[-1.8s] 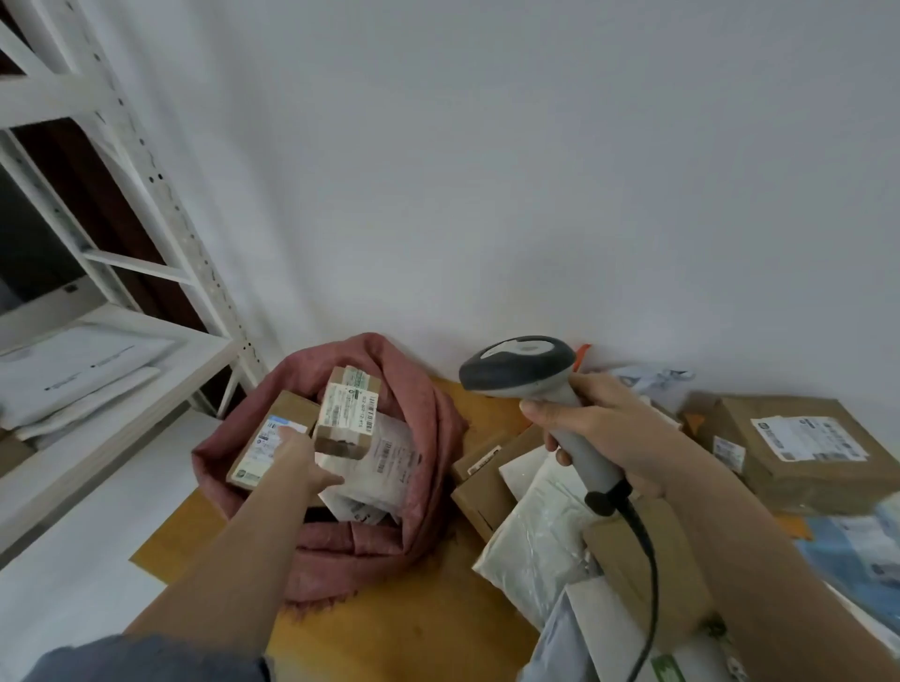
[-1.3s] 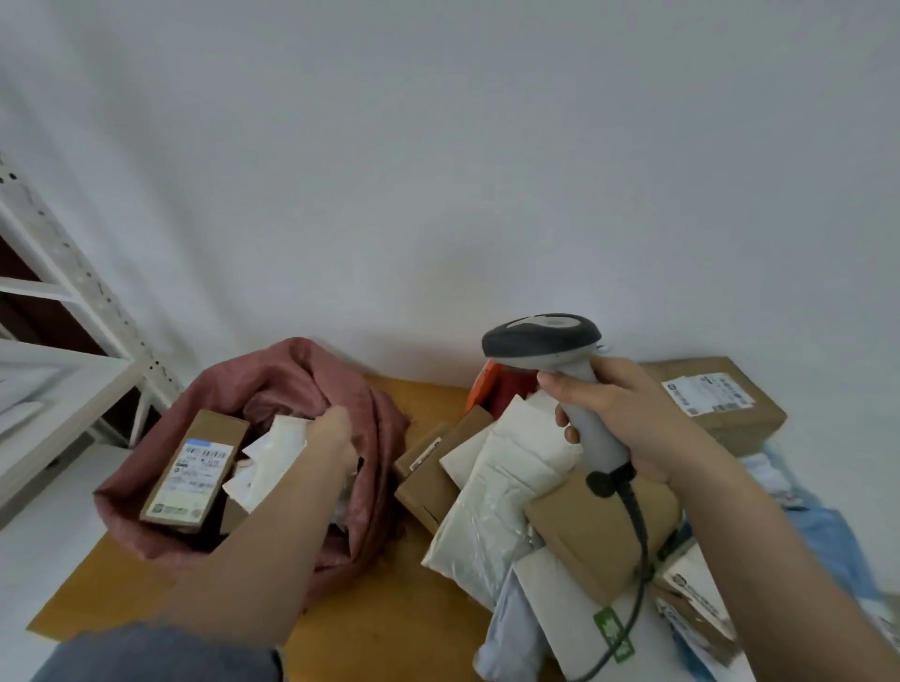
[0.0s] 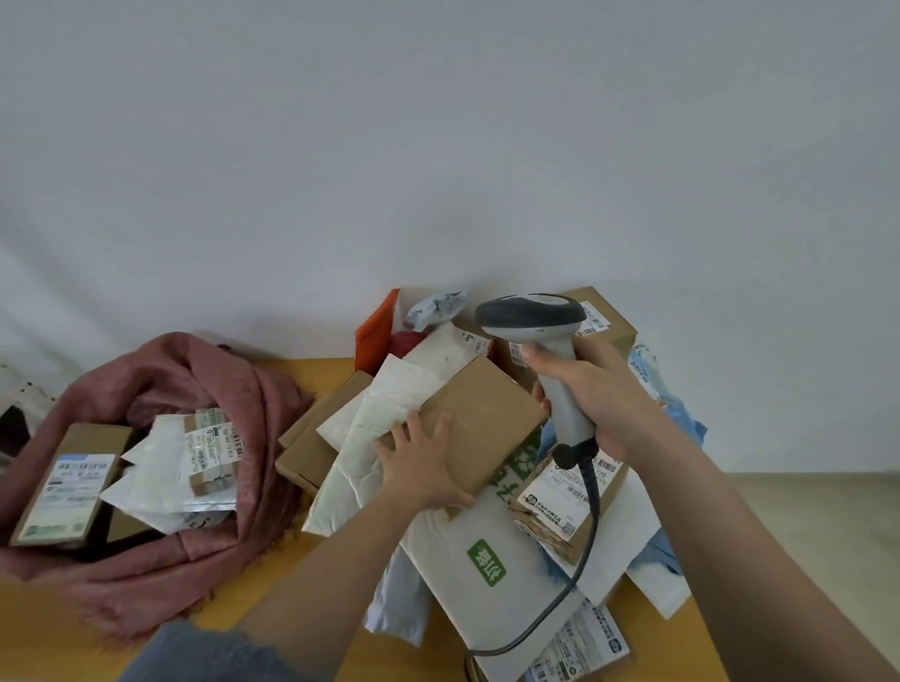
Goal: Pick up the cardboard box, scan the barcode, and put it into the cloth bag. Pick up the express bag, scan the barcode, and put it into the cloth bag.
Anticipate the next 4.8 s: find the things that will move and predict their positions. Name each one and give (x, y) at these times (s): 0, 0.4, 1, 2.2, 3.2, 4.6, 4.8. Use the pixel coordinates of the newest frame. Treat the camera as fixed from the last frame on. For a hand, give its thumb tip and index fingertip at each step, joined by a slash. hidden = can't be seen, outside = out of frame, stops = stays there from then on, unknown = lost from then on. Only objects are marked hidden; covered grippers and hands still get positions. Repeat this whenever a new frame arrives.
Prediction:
handheld barcode scanner: (551, 357) (511, 340) (416, 334) (401, 309) (264, 338) (634, 382) (656, 396)
flat cardboard box with blue-white label: (471, 426) (418, 384) (325, 318) (299, 310) (138, 450) (125, 492) (125, 492)
small cardboard box marked 4001: (565, 495) (565, 495) (565, 495) (565, 495) (565, 495) (578, 493) (585, 491)
left hand: (473, 498)/(444, 408) (431, 427)/(383, 378) (320, 342)/(389, 349) (289, 359)/(272, 345) (80, 444)/(60, 488) (599, 504)/(542, 443) (608, 529)/(536, 444)
right hand: (518, 348)/(523, 356) (479, 328)/(482, 337) (385, 321)/(383, 319) (376, 304)/(371, 311) (230, 337)/(247, 350) (619, 355)/(604, 362) (641, 368)/(624, 380)

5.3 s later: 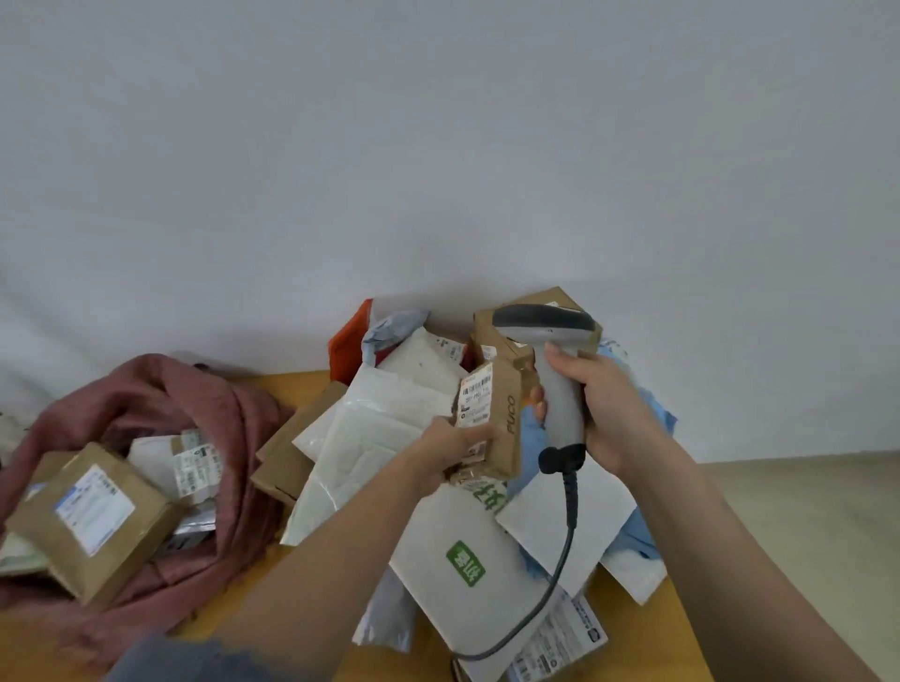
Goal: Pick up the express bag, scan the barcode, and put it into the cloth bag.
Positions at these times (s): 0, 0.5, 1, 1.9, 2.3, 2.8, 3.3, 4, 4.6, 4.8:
handheld barcode scanner: (555, 368) (424, 353) (347, 344) (295, 340) (247, 363) (278, 359) (421, 346) (584, 400) (544, 380) (521, 377)
small cardboard box marked 4001: (488, 419) (360, 363) (277, 373) (235, 400) (123, 427) (132, 432) (138, 438) stops
small white express envelope: (567, 513) (567, 513) (567, 513) (567, 513) (567, 513) (567, 513) (567, 513) (570, 533) (507, 453) (491, 453)
left hand: (505, 432)/(482, 429) (385, 384)/(359, 376) (283, 391)/(281, 388) (225, 404)/(224, 408) (89, 428)/(90, 450) (156, 436)/(155, 435) (372, 413)/(375, 414) (517, 531)/(561, 493) (457, 452)/(474, 427) (438, 454)/(459, 433)
right hand: (537, 346)/(530, 359) (400, 336)/(396, 346) (320, 338)/(319, 343) (259, 340)/(268, 351) (210, 361)/(222, 376) (246, 353)/(256, 363) (394, 330)/(392, 340) (565, 379)/(556, 389) (524, 361)/(518, 367) (500, 359)/(493, 368)

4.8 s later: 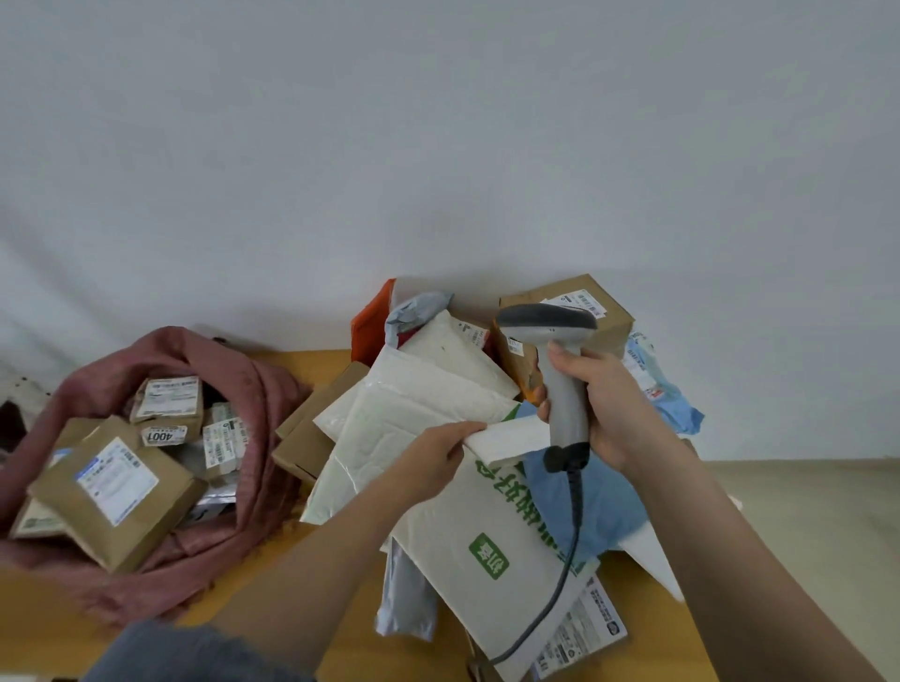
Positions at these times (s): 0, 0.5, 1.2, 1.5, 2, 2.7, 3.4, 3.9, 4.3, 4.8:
handheld barcode scanner: (560, 366) (538, 363) (474, 360) (416, 375) (374, 398) (352, 390) (334, 383) (319, 373) (334, 370) (383, 363)
small white express envelope: (509, 440) (485, 435) (375, 358) (338, 384) (255, 402) (252, 407) (241, 416) (158, 392) (129, 420) (95, 455)
left hand: (462, 440)/(483, 420) (458, 432)/(479, 420) (340, 391)/(349, 377) (278, 374)/(282, 371) (192, 365)/(198, 362) (180, 372)/(184, 370) (164, 383)/(167, 383) (60, 419)/(72, 416) unknown
right hand: (539, 346)/(530, 355) (519, 341)/(513, 352) (453, 344)/(447, 352) (391, 372)/(390, 380) (350, 406)/(349, 407) (334, 399)/(333, 399) (312, 393)/(314, 391) (295, 379)/(298, 380) (312, 372)/(313, 379) (361, 361)/(360, 366)

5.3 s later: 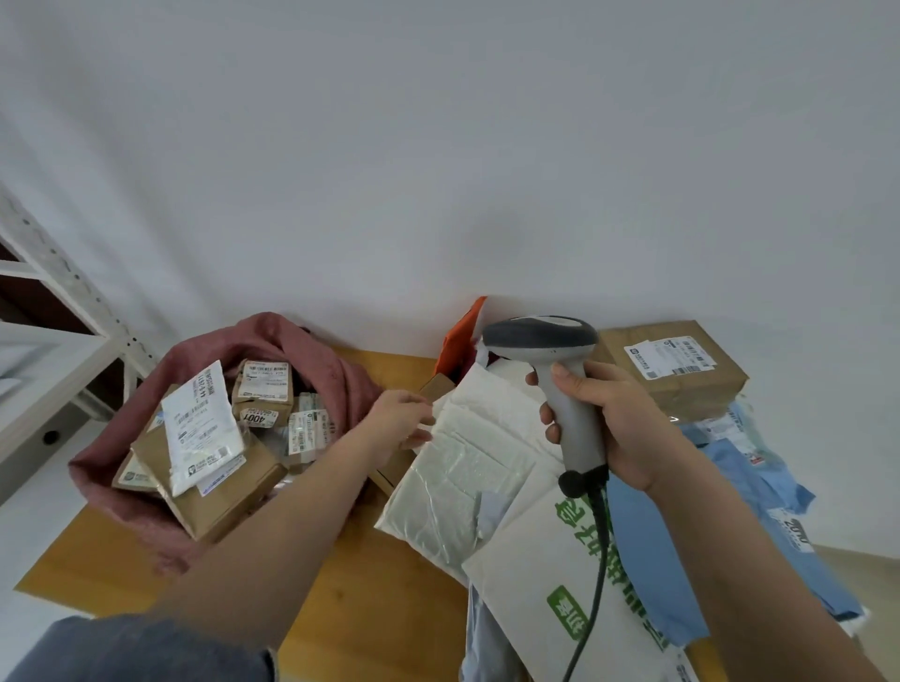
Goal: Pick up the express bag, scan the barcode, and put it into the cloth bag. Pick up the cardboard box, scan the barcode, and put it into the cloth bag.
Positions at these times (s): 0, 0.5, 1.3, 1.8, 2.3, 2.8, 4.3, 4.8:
handheld barcode scanner: (561, 384) (649, 414) (752, 596) (863, 597) outside outside (627, 514) (612, 495)
blue express bag with colorful sticker: (710, 534) (710, 534) (710, 534) (710, 534) (710, 534) (740, 541) (466, 503) (444, 448)
left hand: (429, 415)/(429, 409) (537, 491)/(538, 488) (563, 650)/(584, 634) (607, 647)/(597, 624) (646, 610)/(609, 585) (663, 565)/(641, 553) (445, 469)/(464, 473) (413, 508)/(416, 487)
right hand: (547, 374)/(527, 375) (645, 397)/(609, 389) (740, 568)/(710, 558) (841, 561)/(792, 553) outside outside (591, 497)/(586, 478) (572, 468)/(557, 455)

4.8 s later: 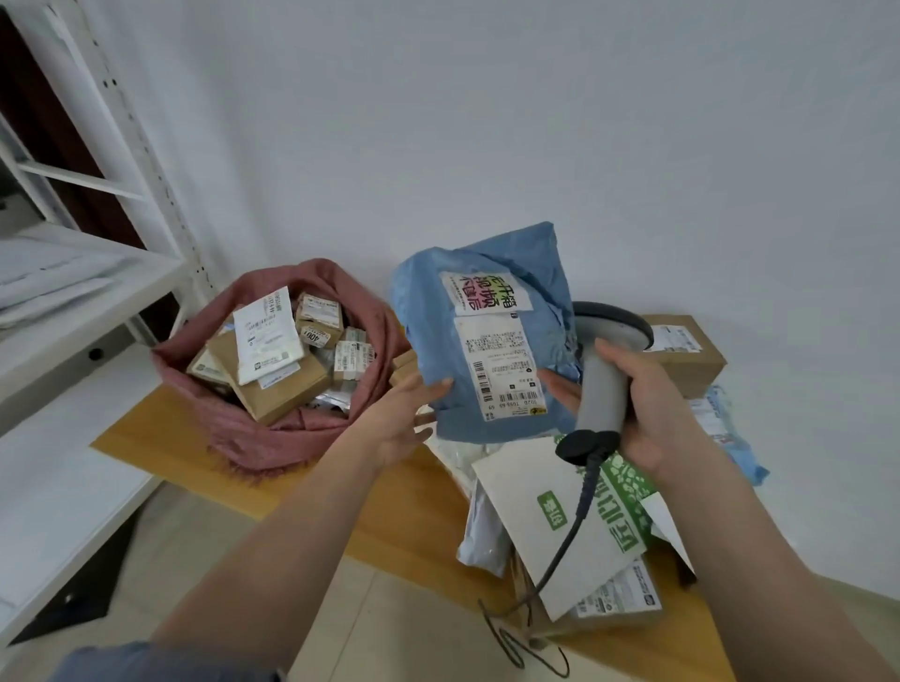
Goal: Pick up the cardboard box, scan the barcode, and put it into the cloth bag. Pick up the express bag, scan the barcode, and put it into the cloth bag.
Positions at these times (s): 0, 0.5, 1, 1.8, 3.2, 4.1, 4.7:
handheld barcode scanner: (606, 368) (563, 382) (517, 412) (544, 400) (491, 332) (623, 373) (657, 364)
blue express bag with colorful sticker: (488, 335) (428, 361) (368, 397) (359, 397) (310, 335) (286, 325) (286, 325)
white and green express bag: (562, 513) (562, 513) (562, 513) (562, 513) (562, 513) (562, 513) (581, 474)
left hand: (455, 383)/(456, 375) (390, 384)/(399, 384) (338, 387)/(350, 383) (336, 387)/(348, 384) (287, 339)/(251, 330) (495, 510)/(549, 470) (504, 451)/(547, 430)
right hand: (582, 341)/(570, 346) (542, 385)/(537, 386) (500, 431)/(496, 418) (531, 418)/(524, 407) (473, 326)/(474, 328) (608, 365)/(592, 368) (643, 354)/(624, 356)

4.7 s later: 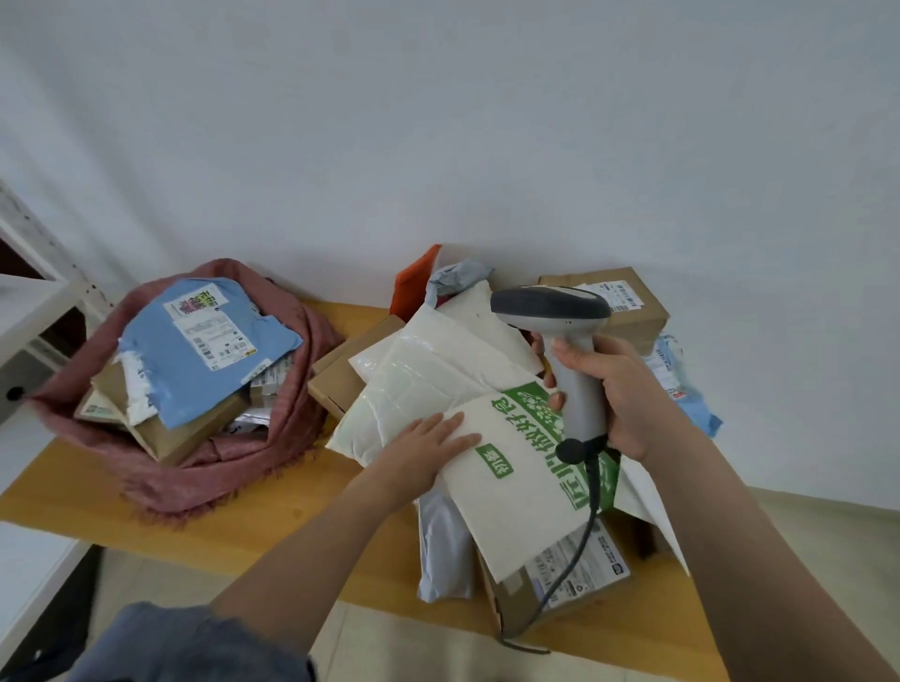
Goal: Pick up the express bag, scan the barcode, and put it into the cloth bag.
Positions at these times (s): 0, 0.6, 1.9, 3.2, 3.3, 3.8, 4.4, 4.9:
handheld barcode scanner: (567, 354) (565, 344) (455, 337) (246, 413) (240, 409) (290, 494) (323, 485) (327, 499)
white and green express bag: (517, 471) (474, 409) (316, 315) (175, 351) (177, 353) (104, 350) (136, 337) (136, 321)
left hand: (435, 456)/(479, 426) (390, 406)/(427, 372) (295, 401)/(290, 373) (182, 456)/(178, 417) (186, 456)/(176, 421) (122, 453)/(119, 430) (146, 427)/(145, 414) (147, 402)/(143, 384)
right hand: (546, 347)/(533, 346) (544, 334)/(533, 333) (434, 342)/(438, 337) (218, 404)/(232, 389) (214, 402)/(226, 386) (267, 512)/(290, 481) (318, 510)/(318, 495) (313, 498)/(332, 493)

